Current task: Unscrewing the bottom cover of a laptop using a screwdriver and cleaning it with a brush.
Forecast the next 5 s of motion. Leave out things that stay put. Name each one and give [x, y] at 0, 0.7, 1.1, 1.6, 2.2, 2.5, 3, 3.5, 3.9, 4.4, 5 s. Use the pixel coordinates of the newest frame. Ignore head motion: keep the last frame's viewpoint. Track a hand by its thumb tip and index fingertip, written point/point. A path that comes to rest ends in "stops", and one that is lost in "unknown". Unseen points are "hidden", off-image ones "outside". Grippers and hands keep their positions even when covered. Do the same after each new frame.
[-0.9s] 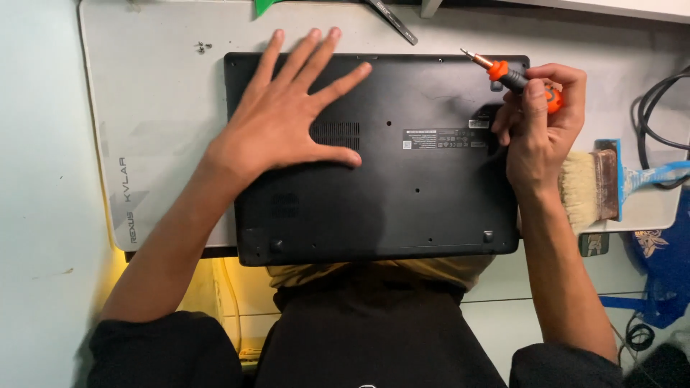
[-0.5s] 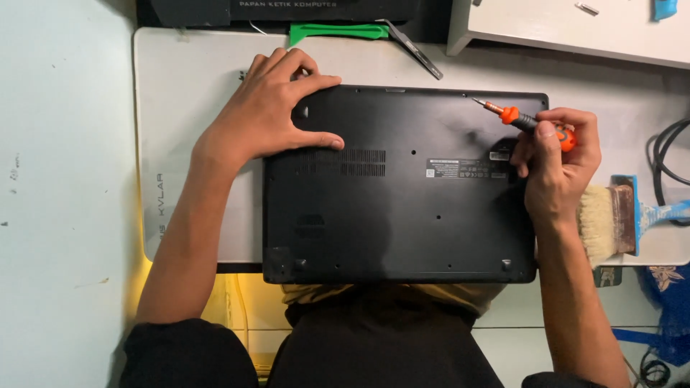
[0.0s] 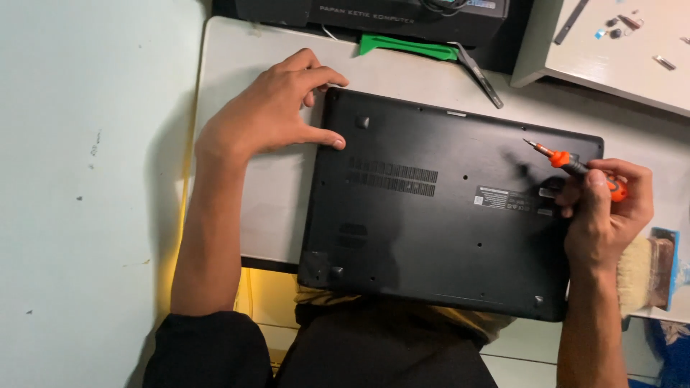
orange and black screwdriver: [577, 169] [582, 185] [592, 189] [402, 133] [356, 127] [357, 119] [359, 105] [360, 117] [360, 116] [349, 124] [356, 116]
left hand: [343, 149]/[345, 92] [327, 133]/[357, 83] [329, 131]/[367, 85] [342, 141]/[368, 84] [339, 135]/[365, 98] [345, 142]/[348, 113] [356, 150]/[350, 142] [347, 151]/[342, 139] [338, 137]/[341, 141] [335, 128]/[345, 133] [339, 128]/[352, 128]
right hand: [598, 170]/[597, 168] [601, 188]/[600, 187] [609, 193]/[605, 191] [403, 128]/[409, 125] [349, 121]/[386, 134] [371, 120]/[388, 122] [331, 120]/[366, 118] [346, 119]/[377, 120] [322, 121]/[360, 110] [356, 143]/[365, 120] [325, 145]/[360, 105]

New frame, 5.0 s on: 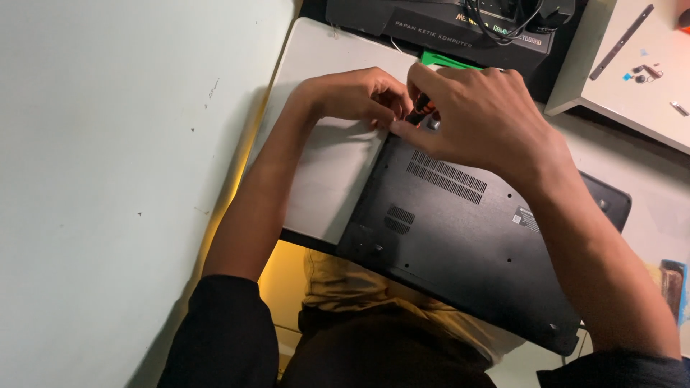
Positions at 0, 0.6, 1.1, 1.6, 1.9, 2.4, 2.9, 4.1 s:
orange and black screwdriver: [422, 108] [422, 106] [422, 106] [422, 107] [418, 105] [424, 109] [421, 106] [454, 87]
left hand: [394, 123]/[405, 125] [396, 124]/[399, 130] [394, 124]/[401, 128] [393, 124]/[403, 127] [398, 128]/[392, 126] [393, 127]/[406, 129] [396, 124]/[397, 129] [410, 130]/[403, 135]
right hand: [391, 129]/[425, 100] [390, 107]/[434, 100] [380, 121]/[436, 102] [404, 123]/[424, 99] [384, 127]/[419, 90] [409, 116]/[423, 97] [385, 117]/[431, 104] [439, 90]/[457, 73]

